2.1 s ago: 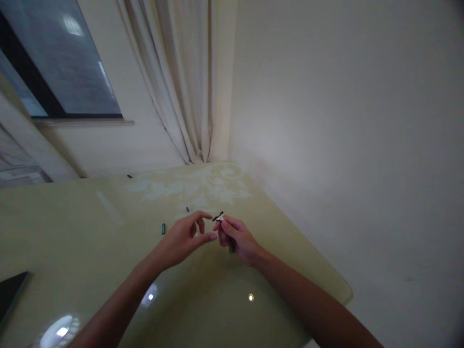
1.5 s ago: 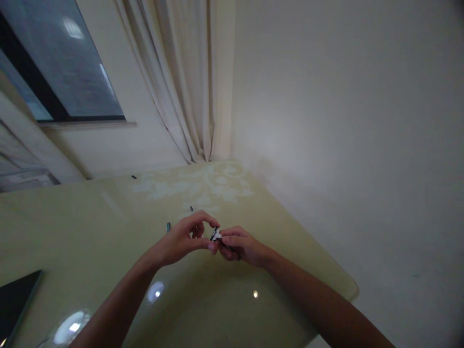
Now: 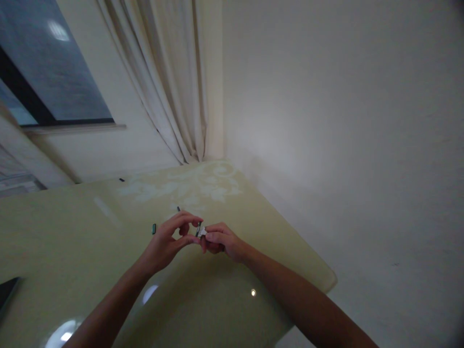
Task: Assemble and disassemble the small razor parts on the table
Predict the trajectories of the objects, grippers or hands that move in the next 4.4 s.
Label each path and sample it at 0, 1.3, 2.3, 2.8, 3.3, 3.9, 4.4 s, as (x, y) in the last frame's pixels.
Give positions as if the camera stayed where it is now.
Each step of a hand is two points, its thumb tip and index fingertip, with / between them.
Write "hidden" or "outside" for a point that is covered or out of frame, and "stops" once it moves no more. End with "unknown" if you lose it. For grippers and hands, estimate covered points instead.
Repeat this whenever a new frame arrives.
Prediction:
black and silver razor handle: (212, 240) (239, 211) (226, 216) (221, 228) (216, 229) (214, 237) (214, 238)
small green and black razor cartridge: (199, 229) (229, 204) stops
small green and black razor cartridge: (154, 229) (154, 229) (181, 219) (201, 226) (198, 228) (202, 231) (202, 233)
left hand: (200, 235)/(201, 222) (222, 214)/(220, 203) (181, 226)/(182, 213) (202, 235)/(203, 214) (202, 234)/(203, 223) (205, 240)/(207, 225) (205, 242)/(207, 226)
right hand: (205, 236)/(204, 249) (241, 195)/(241, 207) (212, 214)/(210, 220) (201, 233)/(206, 233) (208, 233)/(207, 226) (205, 238)/(208, 244) (206, 240)/(209, 246)

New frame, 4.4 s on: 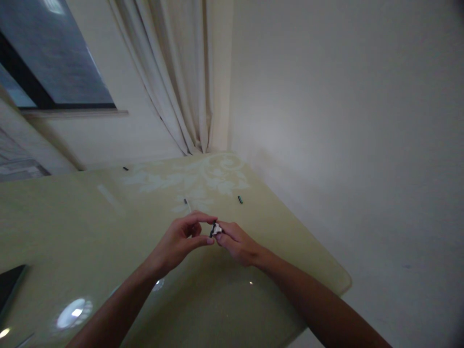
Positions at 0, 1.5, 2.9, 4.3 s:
black and silver razor handle: (224, 234) (224, 233) (254, 196) (253, 202)
small green and black razor cartridge: (240, 199) (240, 199) (240, 199) (220, 210)
small green and black razor cartridge: (213, 229) (214, 230) (244, 188) (244, 190)
white toothbrush with dark bristles: (189, 209) (189, 209) (195, 217) (235, 204)
left hand: (215, 238)/(216, 221) (219, 238)/(218, 222) (199, 230)/(208, 230) (222, 215)/(215, 205)
right hand: (215, 235)/(219, 242) (217, 234)/(212, 229) (249, 195)/(250, 196) (222, 209)/(223, 215)

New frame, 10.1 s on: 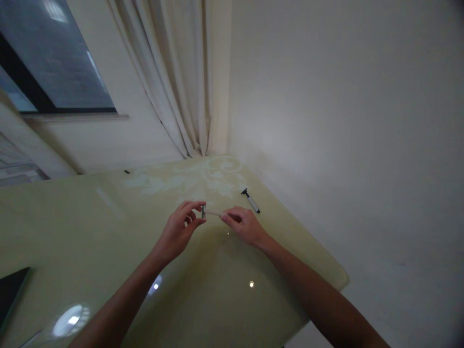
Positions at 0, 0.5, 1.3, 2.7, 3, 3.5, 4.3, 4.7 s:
black and silver razor handle: (252, 203) (252, 203) (252, 203) (252, 203) (252, 203) (252, 203) (250, 201) (189, 216)
small green and black razor cartridge: (203, 212) (204, 211) (205, 213) (237, 213) (238, 214) (238, 204) (167, 224) (166, 225)
small green and black razor cartridge: (244, 191) (244, 191) (244, 191) (244, 191) (244, 191) (244, 191) (240, 192) (182, 206)
white toothbrush with dark bristles: (222, 215) (221, 215) (223, 211) (262, 195) (262, 197) (262, 197) (265, 199) (265, 199)
left hand: (203, 217)/(206, 205) (205, 217)/(207, 205) (206, 219)/(208, 207) (229, 205)/(236, 206) (239, 217)/(235, 211) (240, 208)/(237, 200) (165, 226)/(164, 221) (165, 227)/(165, 222)
right hand: (222, 216)/(223, 223) (221, 216)/(224, 223) (222, 215)/(225, 223) (262, 198)/(258, 199) (264, 200)/(260, 198) (263, 201)/(259, 195) (248, 202)/(246, 200) (193, 217)/(190, 214)

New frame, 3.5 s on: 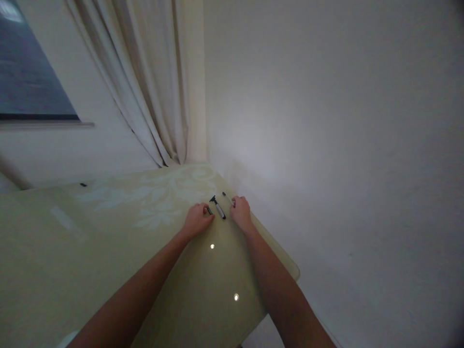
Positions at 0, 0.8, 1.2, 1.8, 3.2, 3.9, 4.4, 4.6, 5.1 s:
black and silver razor handle: (220, 210) (218, 208) (150, 228) (138, 237) stops
small green and black razor cartridge: (210, 212) (127, 239) (124, 241) (121, 241) (118, 238) (114, 241) stops
small green and black razor cartridge: (212, 198) (209, 199) (143, 217) (134, 220) stops
white toothbrush with dark bristles: (233, 203) (235, 205) (235, 205) (232, 202) (157, 233) stops
left hand: (211, 215)/(209, 208) (125, 241)/(125, 236) (125, 243)/(126, 237) (124, 243)/(128, 237) (125, 240)/(127, 232) (119, 244)/(118, 238) (124, 241)/(124, 233) (127, 239)/(126, 231) (131, 241)/(130, 231)
right hand: (235, 206)/(231, 201) (219, 209)/(218, 207) (158, 229)/(156, 225) (224, 205)/(226, 198) (161, 233)/(157, 227) (150, 243)/(147, 234) (160, 236)/(154, 228) (163, 232)/(158, 229) (165, 232)/(161, 229)

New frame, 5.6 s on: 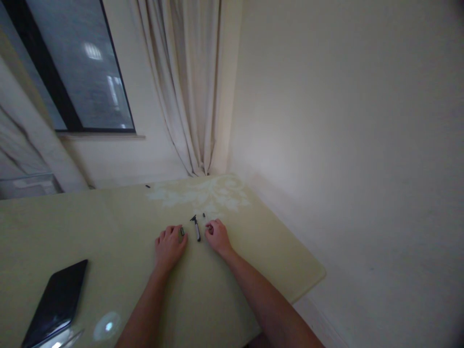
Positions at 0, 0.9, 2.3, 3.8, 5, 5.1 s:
black and silver razor handle: (197, 230) (197, 231) (229, 234) (224, 225) (220, 238) (220, 237)
small green and black razor cartridge: (182, 231) (182, 231) (182, 231) (181, 232) (209, 232) (208, 232)
small green and black razor cartridge: (193, 217) (192, 219) (213, 230) (242, 215) stops
left hand: (184, 234)/(181, 226) (197, 232)/(193, 236) (214, 235)/(213, 227) (179, 237)/(176, 232) (208, 243)/(205, 234) (208, 242)/(203, 233)
right hand: (208, 230)/(205, 228) (209, 225)/(206, 225) (219, 231)/(217, 243) (216, 217)/(213, 228) (206, 235)/(205, 243) (207, 233)/(205, 242)

